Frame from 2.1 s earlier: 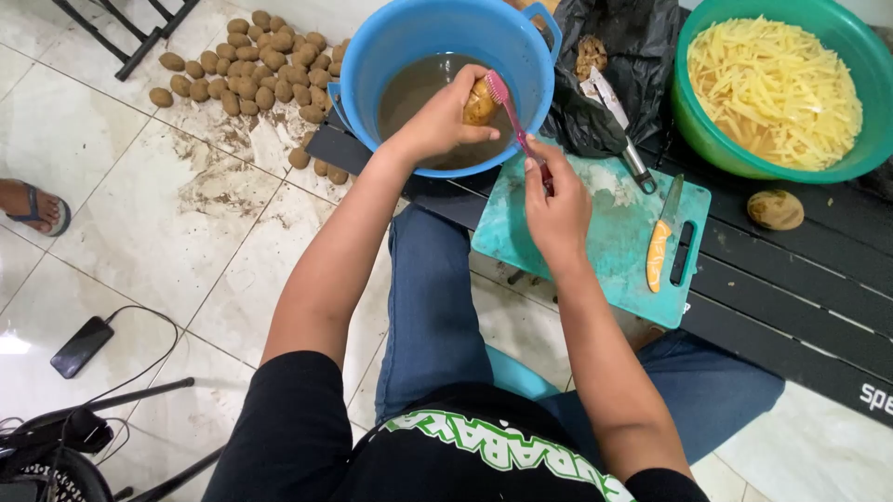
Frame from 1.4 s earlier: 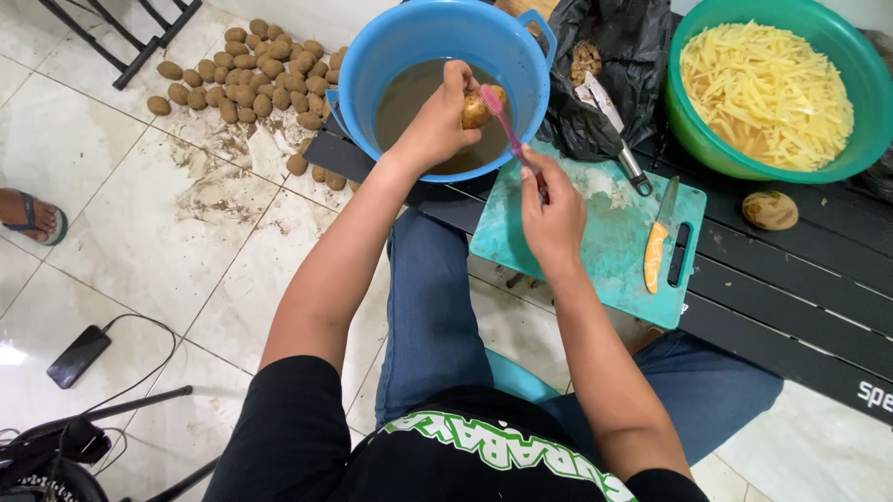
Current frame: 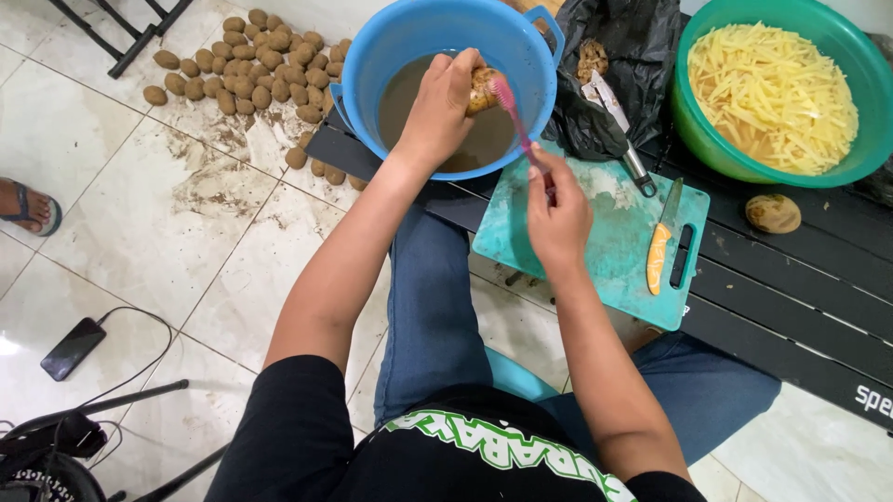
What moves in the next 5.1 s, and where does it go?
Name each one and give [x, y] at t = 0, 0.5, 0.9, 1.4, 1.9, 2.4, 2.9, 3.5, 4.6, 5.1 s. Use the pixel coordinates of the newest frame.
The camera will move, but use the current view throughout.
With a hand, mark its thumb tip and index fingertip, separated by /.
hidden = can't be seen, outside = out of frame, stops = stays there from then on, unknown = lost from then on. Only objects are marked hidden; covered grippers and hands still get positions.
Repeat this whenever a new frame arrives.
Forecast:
wet yellow-brown potato: [479, 91] [488, 95] [488, 97] [485, 96] [491, 93] [490, 101] [488, 99] [477, 92] [479, 82] [454, 66]
pink toothbrush: [523, 135] [527, 128] [519, 124] [521, 137] [528, 153] [550, 134] [529, 127] [518, 131] [528, 121] [526, 117]
left hand: [460, 104]/[480, 70] [453, 103]/[484, 71] [457, 109]/[486, 70] [456, 106]/[487, 71] [464, 104]/[489, 71] [488, 121]/[496, 87] [497, 121]/[495, 85] [487, 110]/[484, 79] [498, 96]/[488, 69] [464, 59]/[455, 61]
right hand: [535, 172]/[532, 151] [538, 159]/[533, 139] [531, 159]/[527, 138] [534, 172]/[531, 151] [538, 185]/[535, 164] [555, 170]/[555, 148] [536, 163]/[534, 141] [526, 163]/[524, 142] [537, 152]/[533, 132] [534, 149]/[533, 127]

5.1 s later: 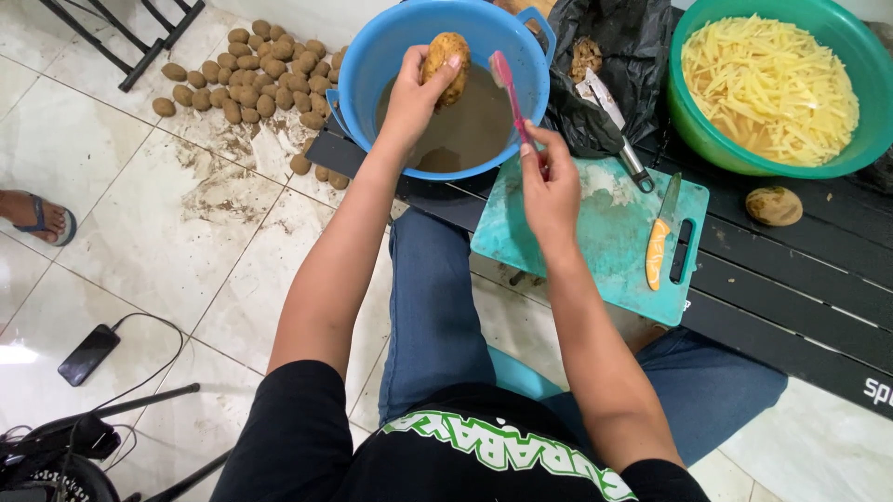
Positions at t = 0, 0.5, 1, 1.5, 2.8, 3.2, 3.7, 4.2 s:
wet yellow-brown potato: [445, 68] [448, 85] [451, 88] [453, 92] [452, 101] [451, 100] [451, 97] [457, 102]
pink toothbrush: [518, 116] [493, 114] [491, 119] [495, 116] [497, 133] [498, 131] [502, 132] [508, 124]
left hand: [455, 61]/[447, 63] [450, 57]/[460, 59] [444, 57]/[461, 62] [444, 57]/[467, 67] [450, 64]/[470, 82] [451, 64]/[469, 81] [450, 62]/[472, 78] [455, 67]/[480, 81]
right hand: [527, 147]/[525, 126] [505, 147]/[501, 125] [505, 151]/[500, 133] [507, 149]/[506, 129] [511, 164]/[507, 148] [512, 162]/[507, 145] [517, 163]/[513, 144] [520, 155]/[516, 137]

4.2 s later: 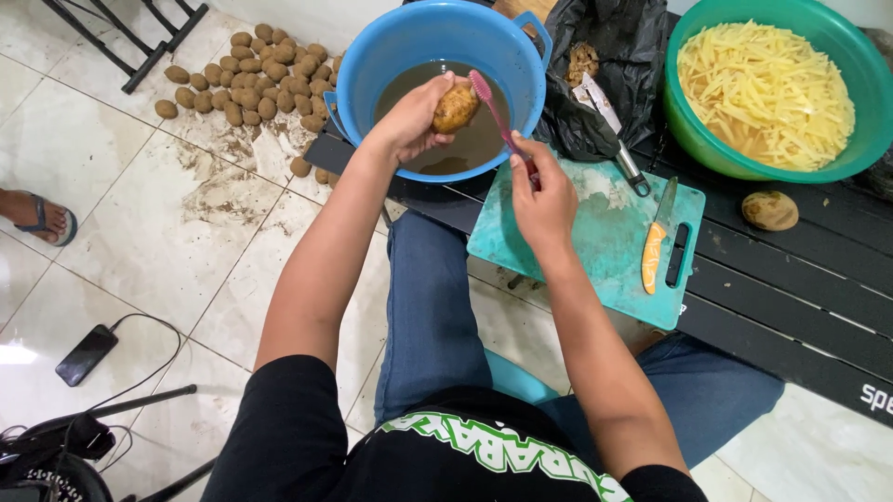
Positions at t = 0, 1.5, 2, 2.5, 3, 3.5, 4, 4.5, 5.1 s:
wet yellow-brown potato: [455, 107] [457, 112] [452, 115] [454, 131] [460, 120] [459, 83] [458, 94] [468, 104] [472, 100]
pink toothbrush: [505, 130] [536, 122] [529, 119] [533, 121] [522, 125] [520, 115] [498, 123] [509, 117] [497, 147]
left hand: [453, 72]/[478, 86] [462, 130]/[456, 102] [459, 140]/[451, 79] [462, 117]/[466, 117] [463, 140]/[453, 112] [454, 46]/[467, 66] [448, 43]/[472, 84] [464, 53]/[472, 90] [460, 45]/[474, 89]
right hand: [517, 160]/[513, 143] [545, 156]/[545, 133] [539, 153]/[538, 131] [543, 153]/[540, 131] [533, 155]/[530, 132] [529, 146]/[526, 124] [513, 150]/[506, 130] [521, 147]/[516, 128] [509, 175]/[505, 155]

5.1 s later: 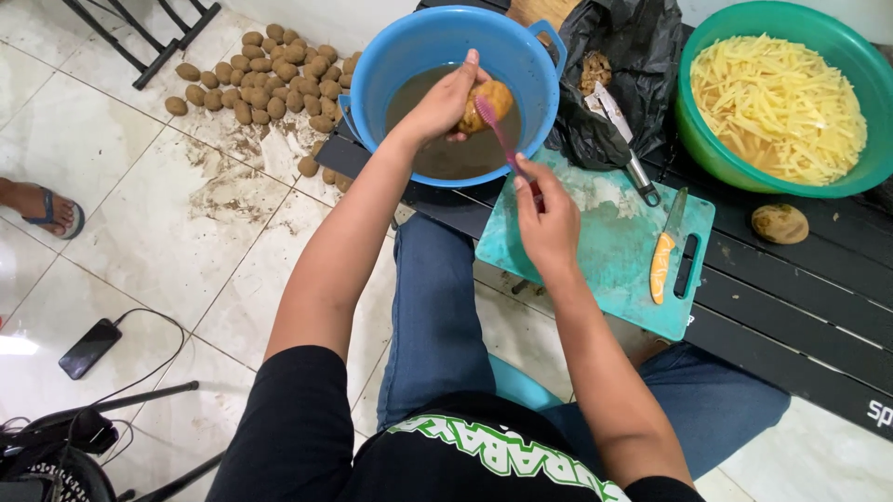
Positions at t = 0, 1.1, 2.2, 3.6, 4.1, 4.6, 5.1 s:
pink toothbrush: [509, 153] [511, 136] [511, 147] [520, 157] [546, 146] [541, 147] [514, 154]
left hand: [476, 52]/[488, 95] [460, 43]/[480, 81] [476, 73]/[485, 102] [485, 73]/[498, 83] [497, 85]/[519, 78] [507, 144]/[509, 102] [504, 134]/[512, 87]
right hand: [521, 182]/[516, 162] [523, 166]/[520, 145] [523, 173]/[518, 154] [534, 183]/[529, 167] [556, 179]/[556, 160] [551, 175]/[551, 158] [526, 181]/[524, 165]

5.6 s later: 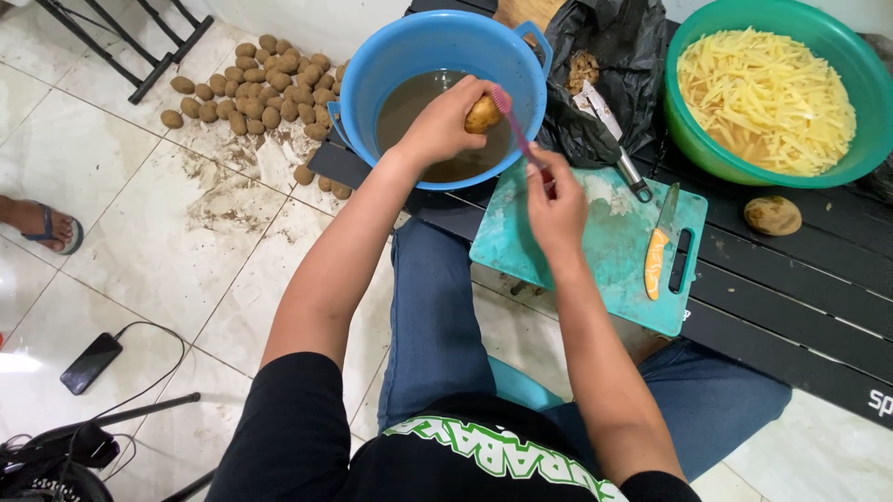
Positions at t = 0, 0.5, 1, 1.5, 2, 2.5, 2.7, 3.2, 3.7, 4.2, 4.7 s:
wet yellow-brown potato: [483, 112] [488, 109] [482, 99] [480, 99] [481, 106] [480, 105] [495, 118] [483, 100] [465, 143] [470, 112] [425, 74]
pink toothbrush: [523, 142] [537, 134] [516, 142] [515, 146] [519, 143] [518, 143] [521, 131] [542, 143] [542, 143] [536, 131] [485, 130]
left hand: [482, 140]/[502, 102] [487, 138]/[493, 99] [484, 123]/[470, 99] [484, 121]/[467, 99] [485, 125]/[471, 103] [484, 125]/[470, 102] [494, 137]/[491, 114] [483, 121]/[469, 99] [466, 156]/[460, 119] [480, 106]/[466, 109] [432, 64]/[417, 65]
right hand: [531, 169]/[529, 154] [548, 160]/[540, 146] [523, 175]/[521, 155] [526, 180]/[523, 163] [530, 173]/[526, 157] [529, 172]/[525, 155] [533, 162]/[529, 145] [549, 175]/[550, 156] [548, 176]/[551, 154] [548, 161]/[540, 143] [508, 135]/[498, 133]

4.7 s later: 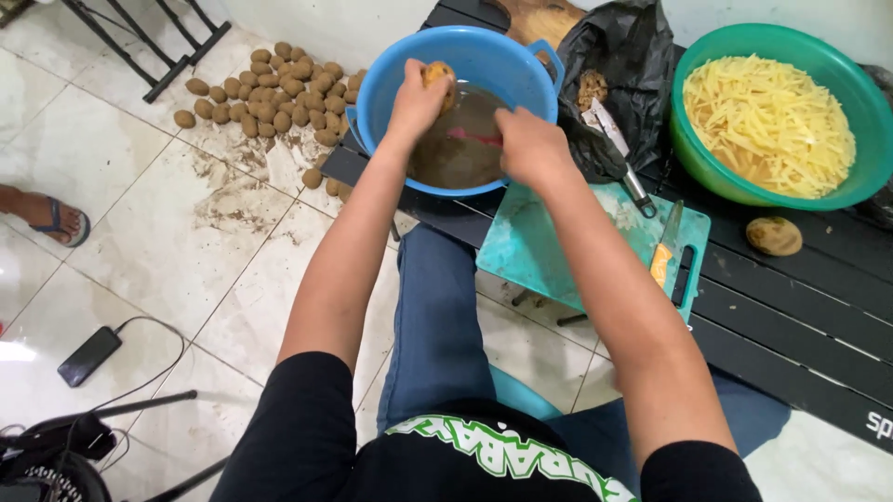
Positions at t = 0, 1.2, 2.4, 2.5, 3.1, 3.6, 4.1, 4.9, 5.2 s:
wet yellow-brown potato: [440, 85] [457, 95] [486, 115] [488, 123] [492, 123] [488, 126] [490, 124] [494, 131] [495, 135]
pink toothbrush: [495, 141] [549, 139] [530, 152] [534, 151] [526, 161] [537, 160] [528, 163] [539, 158] [537, 157]
left hand: [447, 76]/[432, 76] [456, 80]/[460, 82] [490, 141]/[502, 91] [491, 149]/[508, 99] [493, 147]/[510, 100] [490, 150]/[499, 100] [493, 154]/[501, 96] [499, 163]/[501, 104] [499, 166]/[505, 110]
right hand: [517, 147]/[508, 145] [570, 151]/[567, 148] [548, 177]/[540, 154] [552, 172]/[545, 151] [542, 186]/[535, 164] [554, 184]/[548, 161] [547, 188]/[540, 166] [552, 181]/[546, 161] [549, 180]/[545, 160]

